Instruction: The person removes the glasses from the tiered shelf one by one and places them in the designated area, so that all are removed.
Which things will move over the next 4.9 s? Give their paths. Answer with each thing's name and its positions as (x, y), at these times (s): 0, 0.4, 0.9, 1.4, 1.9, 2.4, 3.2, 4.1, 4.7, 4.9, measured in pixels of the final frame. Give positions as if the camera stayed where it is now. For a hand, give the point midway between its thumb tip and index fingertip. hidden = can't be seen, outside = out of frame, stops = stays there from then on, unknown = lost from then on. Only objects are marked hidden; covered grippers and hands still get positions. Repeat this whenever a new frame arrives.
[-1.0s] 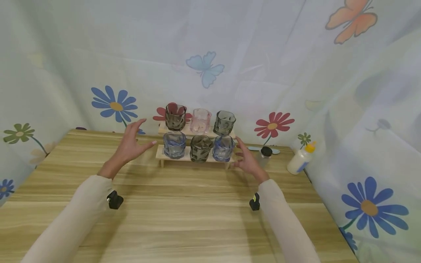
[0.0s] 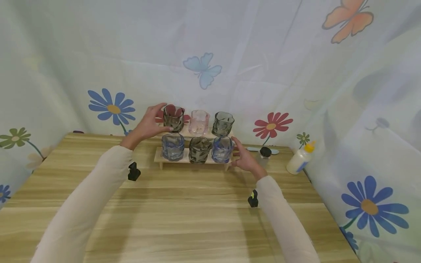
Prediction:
smoky gray faceted glass: (174, 118) (173, 119) (175, 119) (174, 120) (174, 119) (172, 119) (164, 118) (142, 126) (131, 135) (124, 139)
left hand: (167, 117) (173, 117) (176, 117) (176, 117) (176, 117) (174, 117) (166, 115) (146, 123) (135, 132) (128, 135)

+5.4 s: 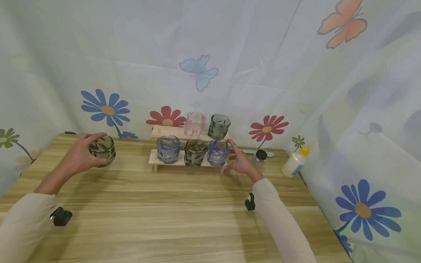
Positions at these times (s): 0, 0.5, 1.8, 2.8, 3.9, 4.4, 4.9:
smoky gray faceted glass: (102, 150) (89, 158) (70, 169) (66, 171) (62, 172) stops
left hand: (107, 146) (95, 154) (76, 164) (71, 166) (109, 136) (142, 128) (163, 123)

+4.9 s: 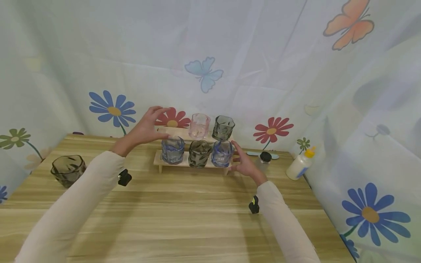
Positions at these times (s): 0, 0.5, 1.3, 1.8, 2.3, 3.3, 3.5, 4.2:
pink faceted glass: (199, 126) (199, 126) (200, 126) (200, 127) (200, 127) (200, 127) (199, 126) (191, 120)
left hand: (168, 124) (183, 124) (197, 124) (200, 125) (201, 125) (202, 125) (201, 125) (193, 118)

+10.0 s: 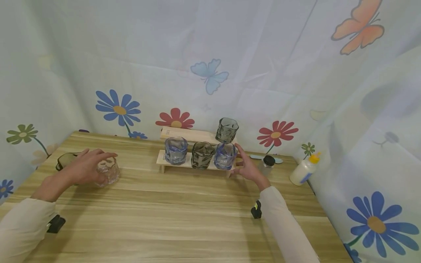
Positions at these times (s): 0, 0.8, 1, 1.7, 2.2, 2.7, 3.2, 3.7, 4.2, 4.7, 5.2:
left hand: (112, 168) (127, 150) (135, 145) (160, 132) (179, 125) (192, 122) (205, 123) unknown

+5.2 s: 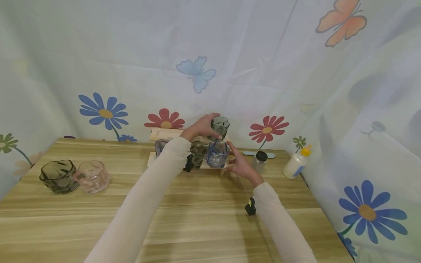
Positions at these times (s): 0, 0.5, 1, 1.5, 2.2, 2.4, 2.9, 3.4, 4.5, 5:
gray-green faceted glass: (220, 128) (220, 127) (220, 127) (219, 127) (218, 123) (218, 123) (215, 120) (208, 122) (187, 133) (176, 138)
left hand: (217, 126) (217, 125) (216, 126) (216, 127) (216, 123) (215, 122) (212, 121) (206, 123) (186, 133) (175, 138)

